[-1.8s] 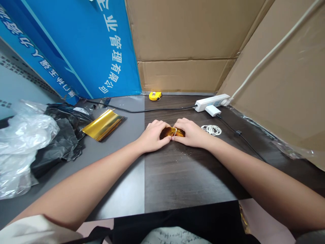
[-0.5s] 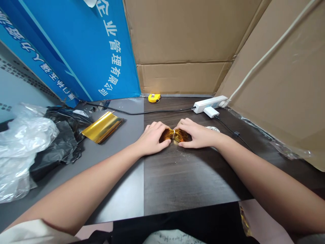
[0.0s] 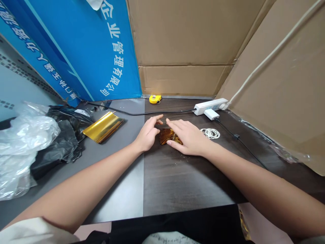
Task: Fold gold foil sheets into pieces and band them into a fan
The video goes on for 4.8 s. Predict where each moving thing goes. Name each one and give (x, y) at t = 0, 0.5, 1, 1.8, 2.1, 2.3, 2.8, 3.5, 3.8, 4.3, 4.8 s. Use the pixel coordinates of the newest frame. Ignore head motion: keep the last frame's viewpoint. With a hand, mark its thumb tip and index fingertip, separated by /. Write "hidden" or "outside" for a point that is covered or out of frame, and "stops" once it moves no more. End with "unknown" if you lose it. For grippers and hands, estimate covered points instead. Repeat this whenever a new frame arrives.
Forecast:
banded gold foil fan: (171, 136) (168, 136) (167, 135) (174, 134) (180, 123) (186, 117) (185, 118) (182, 119) (181, 118) (182, 118) (177, 118)
gold foil sheet with white back: hidden hidden hidden hidden hidden hidden hidden hidden hidden (108, 122) (120, 121)
left hand: (158, 131)/(163, 116) (157, 122)/(162, 118) (157, 122)/(163, 119) (171, 138)/(169, 133) (169, 131)/(164, 116) (167, 129)/(165, 117) (169, 133)/(169, 121) (169, 134)/(170, 124) (135, 120)/(133, 119) (116, 131)/(117, 133) (121, 120)/(121, 121)
right hand: (167, 142)/(165, 122) (166, 142)/(166, 123) (165, 143)/(166, 122) (176, 140)/(177, 137) (178, 130)/(178, 127) (187, 117)/(179, 116) (187, 113)/(181, 112) (183, 124)/(183, 112) (186, 119)/(185, 107) (188, 120)/(185, 108) (167, 129)/(167, 109)

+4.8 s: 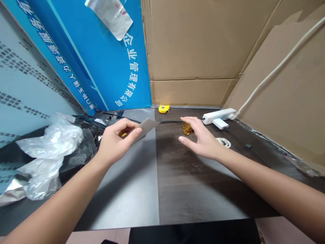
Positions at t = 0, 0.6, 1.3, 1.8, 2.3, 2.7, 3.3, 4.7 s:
gold foil sheet with white back: (140, 130) (162, 149) (168, 147) (167, 140) (166, 152) (163, 166) stops
left hand: (141, 129)/(139, 130) (155, 138)/(149, 132) (160, 153)/(160, 145) (159, 150)/(161, 145) (160, 148)/(164, 144) (166, 155)/(159, 157) (165, 152)/(159, 157) (163, 149)/(158, 157)
right hand: (179, 138)/(179, 120) (172, 141)/(176, 124) (174, 151)/(168, 146) (173, 144)/(175, 151) (169, 145)/(172, 135) (166, 157)/(165, 154) stops

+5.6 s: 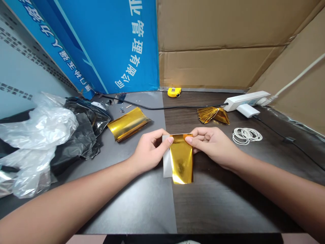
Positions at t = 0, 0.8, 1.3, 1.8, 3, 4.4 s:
gold foil sheet with white back: (179, 158) (176, 152) (174, 148) (174, 150) stops
left hand: (178, 138)/(172, 145) (175, 132)/(169, 140) (164, 134)/(159, 141) (169, 142)/(169, 137) (174, 156)/(171, 149) (174, 157)/(173, 148)
right hand: (181, 141)/(188, 144) (179, 142)/(188, 149) (182, 146)/(180, 143) (181, 148)/(175, 146) (182, 160)/(171, 137) (185, 141)/(177, 137)

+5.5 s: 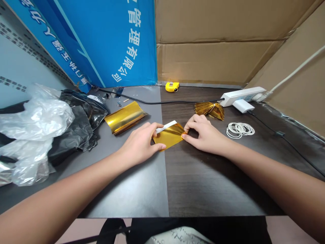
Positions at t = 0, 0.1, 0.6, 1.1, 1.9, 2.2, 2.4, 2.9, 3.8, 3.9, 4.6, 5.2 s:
left hand: (164, 147)/(164, 128) (162, 144)/(161, 127) (163, 140)/(159, 130) (166, 143)/(161, 140) (163, 148)/(171, 145) (168, 153)/(174, 146) (165, 156)/(174, 151) (166, 150)/(173, 153) (160, 145)/(170, 152) (160, 145)/(169, 151) (161, 146)/(169, 152) (166, 151)/(165, 156)
right hand: (182, 135)/(185, 136) (183, 138)/(187, 139) (187, 141)/(191, 138) (187, 138)/(189, 138) (187, 141)/(181, 137) (183, 140)/(175, 139) (182, 142)/(172, 144) (179, 149)/(169, 148) (175, 155)/(170, 148) (174, 156)/(170, 148) (175, 155)/(170, 150) (175, 154)/(170, 138)

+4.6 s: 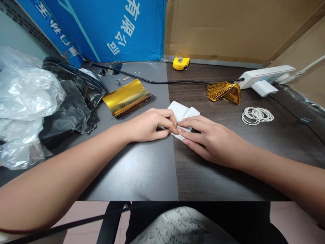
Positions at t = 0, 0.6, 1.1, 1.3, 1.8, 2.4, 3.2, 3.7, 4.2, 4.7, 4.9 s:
left hand: (169, 130)/(178, 136) (175, 136)/(173, 141) (173, 136)/(174, 141) (171, 134)/(174, 141) (173, 129)/(182, 132) (166, 123)/(175, 124) (181, 139)/(184, 134) (178, 139)/(185, 135) (177, 139)/(184, 137) stops
right hand: (185, 140)/(178, 135) (184, 139)/(178, 122) (187, 132)/(183, 115) (190, 120)/(185, 107) (186, 126)/(175, 118) (186, 130)/(176, 119) (185, 130)/(185, 127) (186, 132)/(184, 128) (188, 131)/(186, 129) (185, 133)/(186, 128) (185, 134)/(186, 131)

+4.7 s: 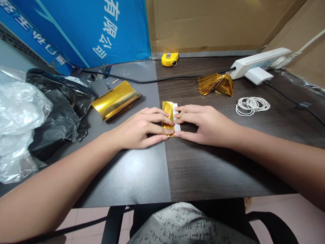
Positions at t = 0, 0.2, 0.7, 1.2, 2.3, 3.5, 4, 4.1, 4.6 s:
left hand: (167, 140)/(174, 137) (167, 139)/(173, 138) (167, 139)/(174, 138) (167, 139)/(173, 138) (165, 136)/(164, 136) (160, 99)/(157, 100) (162, 122)/(159, 113) (162, 126)/(158, 116) (161, 153)/(159, 126)
right hand: (176, 132)/(177, 127) (176, 133)/(178, 129) (175, 133)/(179, 129) (176, 133)/(177, 129) (175, 133)/(171, 134) (169, 134)/(171, 136) stops

